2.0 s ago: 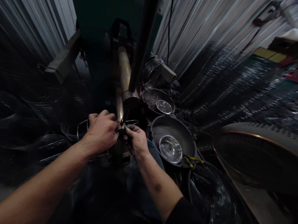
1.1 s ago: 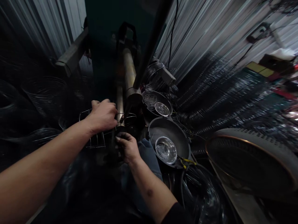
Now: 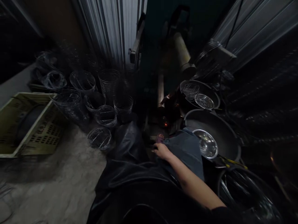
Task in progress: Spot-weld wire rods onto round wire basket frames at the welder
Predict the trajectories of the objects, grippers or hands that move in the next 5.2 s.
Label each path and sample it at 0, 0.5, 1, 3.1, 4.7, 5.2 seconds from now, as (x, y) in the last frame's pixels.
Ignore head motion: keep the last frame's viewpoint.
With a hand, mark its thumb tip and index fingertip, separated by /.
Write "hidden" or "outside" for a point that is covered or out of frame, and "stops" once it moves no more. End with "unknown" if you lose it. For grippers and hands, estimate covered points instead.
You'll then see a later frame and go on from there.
round wire basket frame: (100, 138) (100, 138) (98, 137) hidden (158, 140) (156, 115)
right hand: (153, 151)/(152, 149) (150, 152)/(149, 152) (147, 147)/(145, 143) outside unknown

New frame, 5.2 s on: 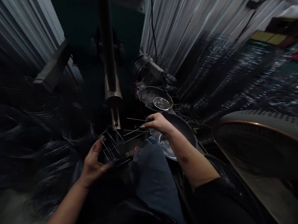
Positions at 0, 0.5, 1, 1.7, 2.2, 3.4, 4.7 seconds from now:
round wire basket frame: (112, 146) (108, 140) (108, 135) (109, 134) (110, 134) (107, 131) (108, 131)
U-shaped wire rod: (135, 126) (129, 123) (128, 119) (129, 118) (129, 117) (125, 121) (127, 119)
left hand: (114, 157)/(102, 136) (111, 152)/(100, 130) (110, 147)/(100, 125) (110, 145)/(100, 123) (110, 145)/(101, 124) (107, 141)/(97, 121) (109, 138)/(100, 119)
right hand: (141, 126)/(145, 126) (134, 122)/(139, 122) (132, 118)/(137, 117) (132, 116)/(137, 115) (132, 116)/(137, 116) (130, 121)/(134, 121) (130, 117)/(133, 116)

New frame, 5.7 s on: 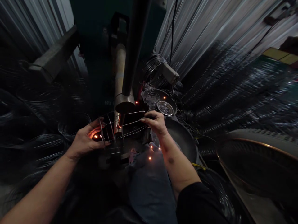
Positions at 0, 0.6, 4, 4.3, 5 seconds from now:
round wire basket frame: (111, 135) (98, 189) hidden (117, 159) (111, 142)
U-shaped wire rod: (132, 123) (126, 147) (152, 157) (146, 141) (134, 126)
U-shaped wire rod: hidden hidden (150, 158) (146, 146) (133, 129)
left hand: (108, 142)/(102, 118) (92, 182)/(94, 172) unknown
right hand: (140, 119)/(144, 119) (129, 202)/(129, 185) (142, 159)/(142, 154) (139, 143)/(142, 142) (127, 125)/(131, 126)

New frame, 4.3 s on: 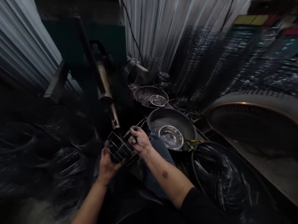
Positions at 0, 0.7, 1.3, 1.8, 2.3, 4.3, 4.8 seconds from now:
round wire basket frame: (119, 148) (112, 136) (112, 133) (113, 133) (112, 136) hidden (113, 134)
U-shaped wire rod: (137, 128) (125, 119) (126, 117) (127, 117) (123, 115) (123, 114) (123, 112)
U-shaped wire rod: (136, 131) (124, 122) (124, 120) (125, 119) (124, 120) (126, 119) (124, 117)
left hand: (124, 156)/(111, 142) (115, 145)/(101, 130) (115, 141)/(102, 124) (116, 138)/(105, 124) (117, 143)/(107, 134) unknown
right hand: (129, 129)/(133, 129) (118, 120)/(123, 120) (118, 116)/(122, 116) (118, 115)/(123, 117) (122, 117)/(126, 118) (124, 115)/(127, 117) (119, 116)/(122, 118)

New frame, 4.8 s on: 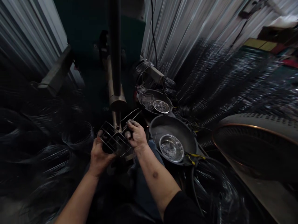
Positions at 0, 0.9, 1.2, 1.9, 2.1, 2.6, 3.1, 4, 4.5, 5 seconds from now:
round wire basket frame: (114, 139) (112, 135) (113, 134) (95, 150) (113, 180) (108, 216) outside (124, 214) (125, 207) (127, 206)
U-shaped wire rod: (130, 116) (127, 117) (128, 116) (124, 127) (113, 146) (115, 167) (117, 144) (118, 128) stops
U-shaped wire rod: (131, 122) (127, 121) (128, 121) (127, 134) (116, 147) (117, 169) (118, 145) (119, 128) stops
left hand: (118, 147)/(108, 135) (118, 144)/(103, 127) (118, 143)/(105, 127) (84, 161)/(81, 153) (87, 173)/(86, 158) (107, 186)/(110, 171) (108, 156)/(111, 143) (111, 131)/(115, 128) (113, 130)/(116, 127) (114, 130)/(116, 129)
right hand: (126, 121)/(128, 123) (122, 116)/(126, 118) (122, 115)/(126, 117) (114, 146)/(117, 146) (93, 196)/(92, 198) (123, 181)/(120, 167) (125, 145)/(122, 141) (125, 129)/(124, 129) stops

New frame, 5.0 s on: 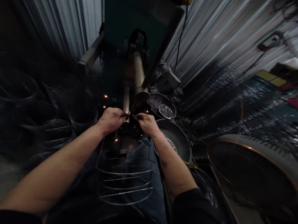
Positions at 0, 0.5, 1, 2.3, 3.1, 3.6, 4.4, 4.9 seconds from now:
round wire basket frame: (125, 182) (124, 182) (124, 176) (120, 174) (98, 172) (104, 163) (114, 148) (109, 143)
U-shaped wire rod: (129, 116) (127, 116) (128, 115) (125, 116) (122, 136) (127, 137) (135, 138) (131, 132)
U-shaped wire rod: (130, 116) (128, 117) (129, 116) (126, 117) (123, 138) (128, 140) (136, 143) (132, 137)
small metal wire piece: hidden hidden hidden hidden hidden hidden (161, 154) (133, 136)
left hand: (126, 117)/(127, 116) (123, 118)/(121, 116) (124, 117)/(122, 115) (117, 118)/(115, 116) (79, 167)/(77, 172) unknown
right hand: (135, 118)/(134, 119) (134, 118)/(133, 119) (135, 118)/(135, 119) (139, 118)/(140, 121) (146, 141)/(145, 136) (163, 146)/(165, 147) (158, 154)/(158, 155) (135, 139)/(135, 141)

